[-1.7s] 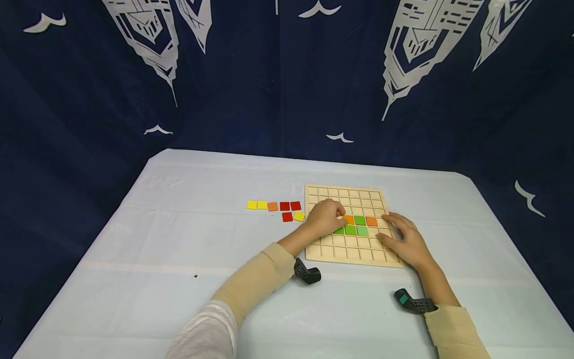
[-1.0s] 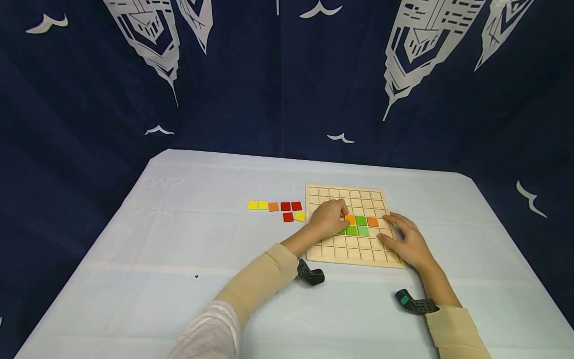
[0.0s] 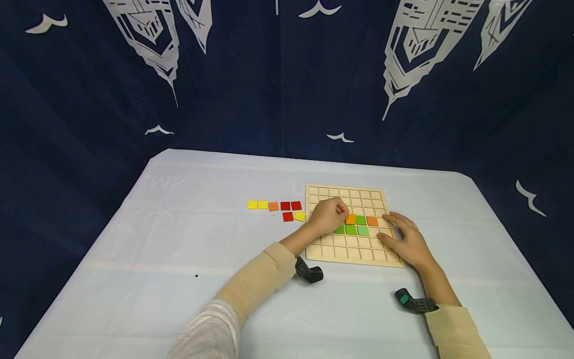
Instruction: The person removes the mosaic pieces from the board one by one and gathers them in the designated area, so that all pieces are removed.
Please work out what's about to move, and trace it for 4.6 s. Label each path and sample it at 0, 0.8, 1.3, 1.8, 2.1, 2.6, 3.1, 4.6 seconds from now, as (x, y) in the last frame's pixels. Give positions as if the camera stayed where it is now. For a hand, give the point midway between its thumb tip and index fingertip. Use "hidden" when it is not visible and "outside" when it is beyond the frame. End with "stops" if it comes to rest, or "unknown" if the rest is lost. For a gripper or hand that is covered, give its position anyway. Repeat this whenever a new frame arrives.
bright orange square tile: (351, 219) (341, 217) (333, 216) (320, 216) (314, 216) (306, 217) (295, 217) (275, 217)
left hand: (354, 214) (345, 212) (337, 211) (324, 210) (317, 210) (310, 211) (298, 211) (279, 213)

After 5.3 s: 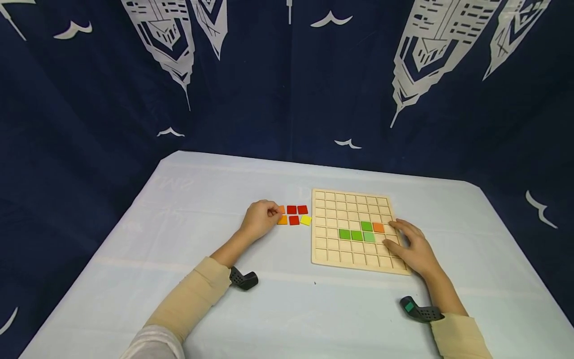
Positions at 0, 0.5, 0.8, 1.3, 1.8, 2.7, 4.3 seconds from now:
left hand: (287, 215) (306, 212) (320, 212) (339, 216) (358, 223) (372, 225) (373, 224)

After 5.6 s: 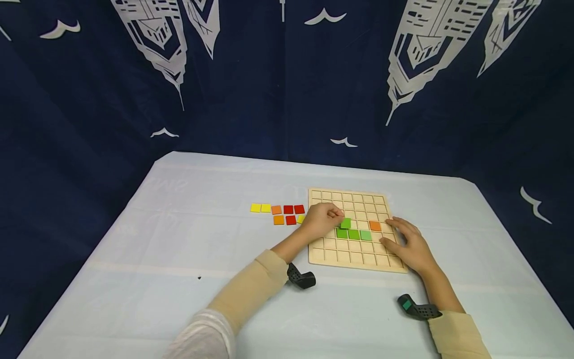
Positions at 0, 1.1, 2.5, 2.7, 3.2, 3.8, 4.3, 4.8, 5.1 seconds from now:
green square tile: (345, 223) (322, 223) (292, 221) (286, 219) (275, 219) (265, 221) stops
left hand: (349, 218) (327, 219) (296, 217) (290, 215) (278, 214) (270, 215) (270, 216) (279, 213) (293, 213)

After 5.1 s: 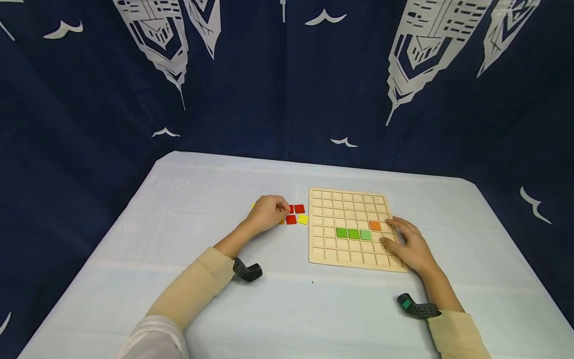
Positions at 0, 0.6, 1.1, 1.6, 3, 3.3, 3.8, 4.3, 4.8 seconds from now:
left hand: (294, 213) (318, 216) (338, 220) (353, 223) (381, 223) (380, 224) (381, 225) (381, 225) (382, 220)

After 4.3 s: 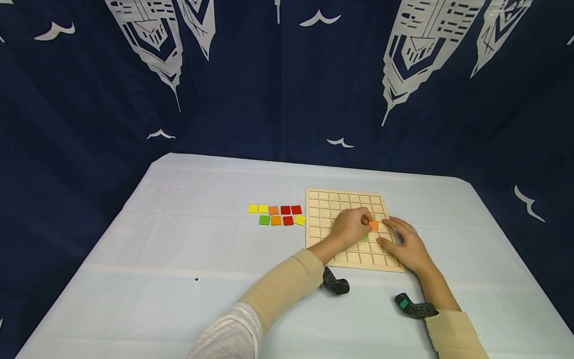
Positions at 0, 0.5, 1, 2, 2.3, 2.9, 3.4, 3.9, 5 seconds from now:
salmon orange square tile: (373, 226) (373, 226) (366, 223) (346, 218) (341, 217) (333, 215) (321, 215) (311, 215) (278, 217)
left hand: (378, 225) (378, 220) (370, 216) (349, 211) (344, 211) (336, 209) (326, 209) (315, 208) (283, 211)

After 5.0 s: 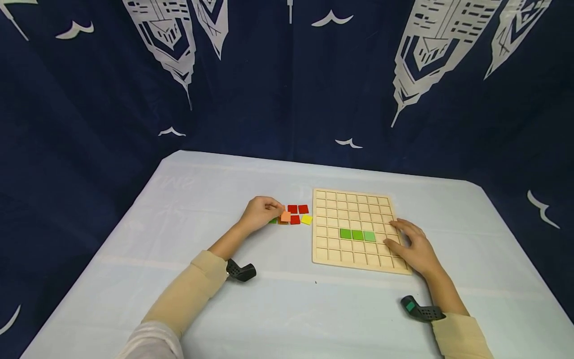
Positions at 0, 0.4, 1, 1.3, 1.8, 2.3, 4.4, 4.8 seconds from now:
salmon orange square tile: (285, 216) (276, 217) (263, 218) stops
left hand: (290, 210) (280, 212) (267, 212) (264, 212) (263, 211) (264, 211) (333, 226) (341, 229)

